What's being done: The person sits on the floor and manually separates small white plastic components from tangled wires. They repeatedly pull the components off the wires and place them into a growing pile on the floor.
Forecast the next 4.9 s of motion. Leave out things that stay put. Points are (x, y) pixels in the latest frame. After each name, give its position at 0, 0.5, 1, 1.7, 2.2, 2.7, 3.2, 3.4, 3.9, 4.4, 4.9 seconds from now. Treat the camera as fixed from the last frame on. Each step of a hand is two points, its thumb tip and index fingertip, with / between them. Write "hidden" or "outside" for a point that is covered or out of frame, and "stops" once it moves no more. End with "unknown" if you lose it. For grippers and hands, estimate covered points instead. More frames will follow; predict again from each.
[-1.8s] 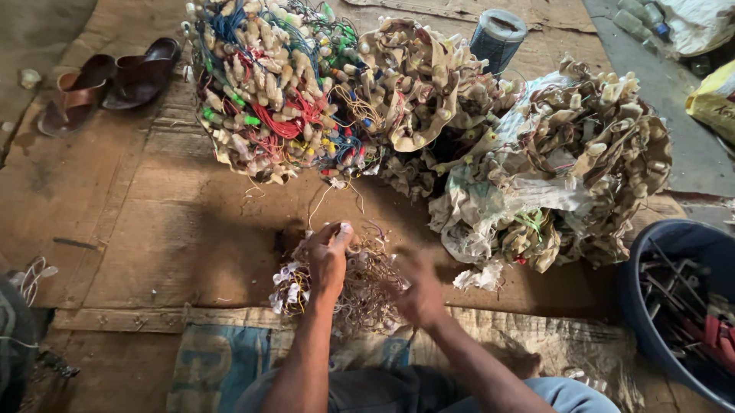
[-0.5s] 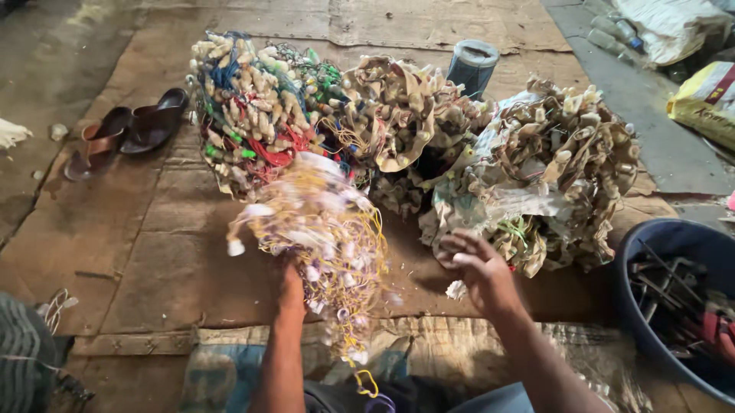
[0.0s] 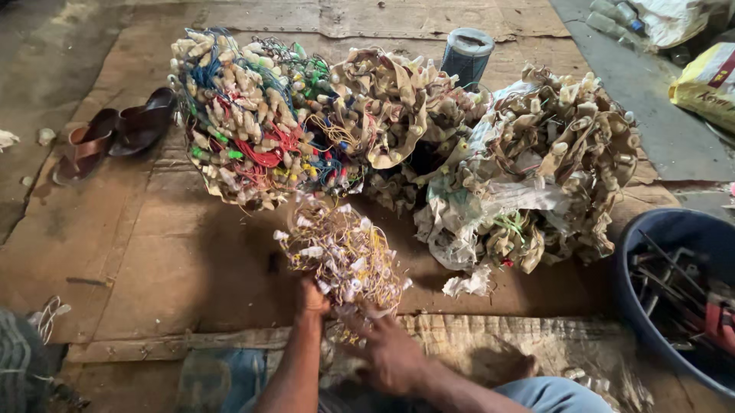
tangled yellow and purple wire bundle with white sockets: (342, 258) (356, 266) (350, 268) (357, 266) (356, 274) (351, 279) (346, 276) (345, 278) (341, 277) stops
left hand: (313, 263)/(325, 256) (332, 273)/(340, 259) (324, 269)/(329, 257) (341, 273)/(342, 257) (328, 266)/(331, 254) (318, 269)/(310, 259) (379, 274)/(380, 259) (374, 274)/(375, 264) (381, 275)/(374, 273) (379, 273)/(372, 272) (369, 276)/(371, 266)
right hand: (365, 362)/(338, 340) (384, 281)/(384, 275) (400, 270)/(400, 270) (391, 274)/(389, 270) (415, 259)/(407, 257) (412, 263)/(404, 257) (395, 269)/(391, 262) (399, 259)/(395, 259) (388, 268)/(383, 267) (391, 271)/(390, 268) (391, 264)/(387, 268)

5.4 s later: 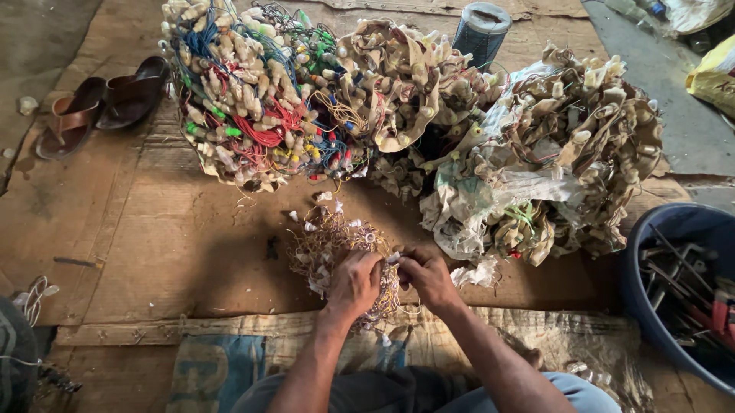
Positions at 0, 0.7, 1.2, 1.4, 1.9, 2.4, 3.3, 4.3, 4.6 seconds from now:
left hand: (377, 264)/(379, 258) (375, 270)/(381, 263) (378, 273)/(381, 270) (379, 283)/(381, 281) (389, 291)/(385, 289) (392, 271)/(387, 256) (387, 268)/(390, 257) (382, 270)/(388, 262) (381, 270)/(387, 260)
right hand: (399, 257)/(392, 253) (393, 262)/(392, 261) (403, 260)/(406, 265) (462, 229)/(453, 236) (377, 253)/(382, 238) (403, 262)/(402, 264) (398, 265)/(396, 247) (407, 262)/(405, 273) (399, 265)/(403, 282)

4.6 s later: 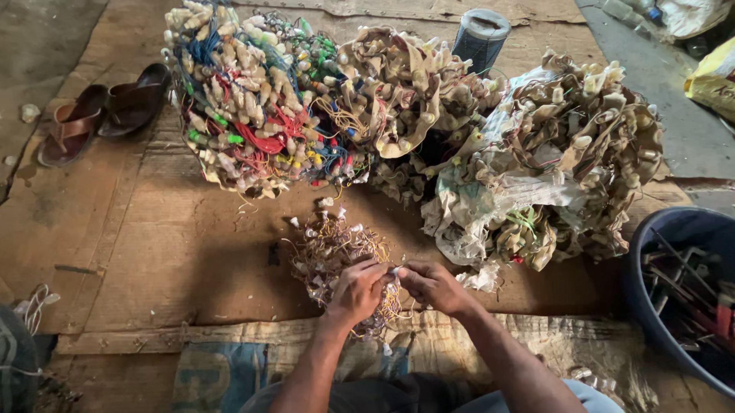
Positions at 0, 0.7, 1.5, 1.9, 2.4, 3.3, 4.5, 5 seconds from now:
left hand: (382, 276)/(388, 265) (378, 277)/(389, 264) (394, 282)/(395, 278) (405, 293)/(406, 287) (379, 277)/(385, 273) (335, 242)/(341, 246) (322, 245)/(322, 243) (356, 277)/(366, 263)
right hand: (400, 269)/(404, 287) (406, 278)/(397, 281) (415, 267)/(415, 279) (426, 264)/(423, 263) (402, 270)/(405, 278) (506, 284)/(509, 288) (334, 295)/(341, 285) (378, 273)/(382, 269)

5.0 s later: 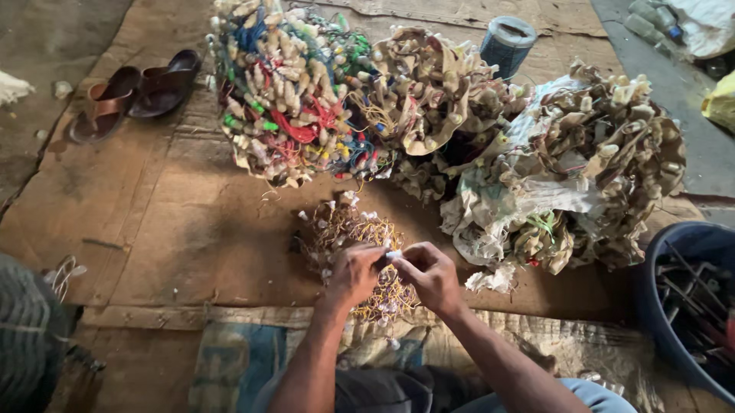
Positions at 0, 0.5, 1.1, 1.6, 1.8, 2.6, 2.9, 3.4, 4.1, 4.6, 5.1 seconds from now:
tangled yellow and purple wire bundle with white sockets: (357, 259) (361, 255) (361, 254) (359, 255) (360, 256) (360, 255) (358, 255) (359, 257) (359, 256) (366, 252) (377, 266)
left hand: (377, 265)/(388, 252) (395, 260)/(395, 254) (397, 259)/(399, 259) (399, 262)/(402, 257) (399, 260)/(399, 255) (387, 263)/(394, 254) (401, 262)/(397, 258) (394, 251)/(387, 257) (323, 214)/(329, 230) (344, 222)/(342, 244) (404, 277)/(408, 262)
right hand: (400, 261)/(404, 258) (416, 258)/(412, 252) (412, 260)/(412, 250) (410, 261)/(409, 250) (407, 262)/(406, 249) (407, 267)/(404, 280) (409, 259)/(406, 271) (401, 266)/(397, 279) (399, 273)/(398, 272) (367, 276)/(366, 264) (425, 270)/(419, 267)

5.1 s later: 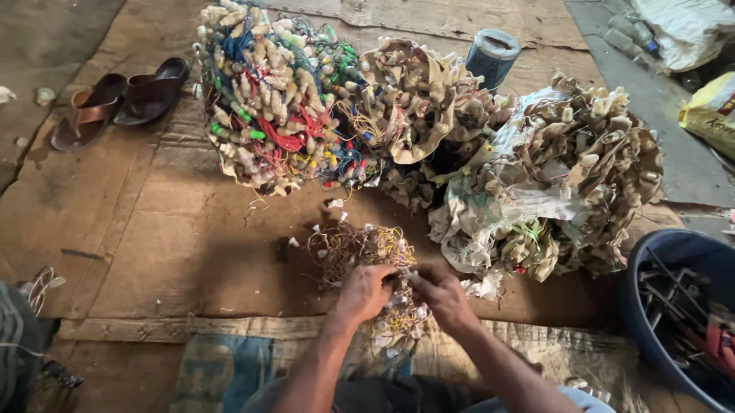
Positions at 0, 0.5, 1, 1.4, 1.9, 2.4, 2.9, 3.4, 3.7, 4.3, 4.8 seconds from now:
tangled yellow and purple wire bundle with white sockets: (367, 273) (369, 275) (368, 277) (370, 275) (366, 267) (360, 267) (378, 267) (393, 282) (390, 283) (369, 265) (357, 261)
left hand: (394, 284)/(398, 269) (388, 277)/(393, 269) (382, 285)/(386, 272) (369, 267)/(376, 255) (361, 244)/(362, 248) (348, 237)/(352, 241) (359, 241)/(349, 220) (354, 243)/(349, 239) (346, 237)/(346, 232) (313, 243)/(322, 240) (308, 240)/(314, 235)
right hand: (414, 277)/(409, 274) (404, 278)/(397, 268) (404, 280)/(410, 288) (420, 289)/(423, 307) (519, 282)/(518, 285) (438, 322)/(430, 301) (430, 252)/(418, 253) (432, 256)/(420, 260) (423, 255)/(414, 256) (450, 246)/(450, 238) (404, 282)/(398, 245)

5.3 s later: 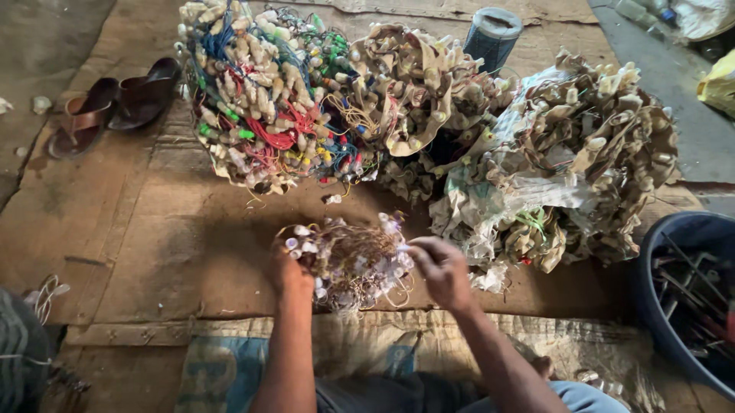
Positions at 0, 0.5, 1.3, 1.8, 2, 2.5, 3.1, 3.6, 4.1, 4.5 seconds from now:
tangled yellow and purple wire bundle with white sockets: (354, 263) (350, 259) (350, 260) (352, 261) (352, 260) (350, 260) (350, 261) (340, 269) (341, 268) (368, 271)
left hand: (284, 236)/(293, 232) (388, 271)/(385, 246) (388, 253)/(387, 248) (387, 260)/(388, 249) (384, 260)/(385, 246) (383, 264)/(388, 250) (378, 260)/(384, 248) (330, 238)/(327, 239) (332, 238)/(331, 239) (354, 256)/(347, 237)
right hand: (412, 250)/(406, 247) (400, 255)/(397, 251) (413, 253)/(411, 247) (405, 253)/(402, 250) (399, 257)/(395, 251) (394, 262)/(395, 264) (394, 267)/(391, 277) (385, 307)/(380, 314) (380, 286)/(390, 254) (416, 253)/(422, 258)

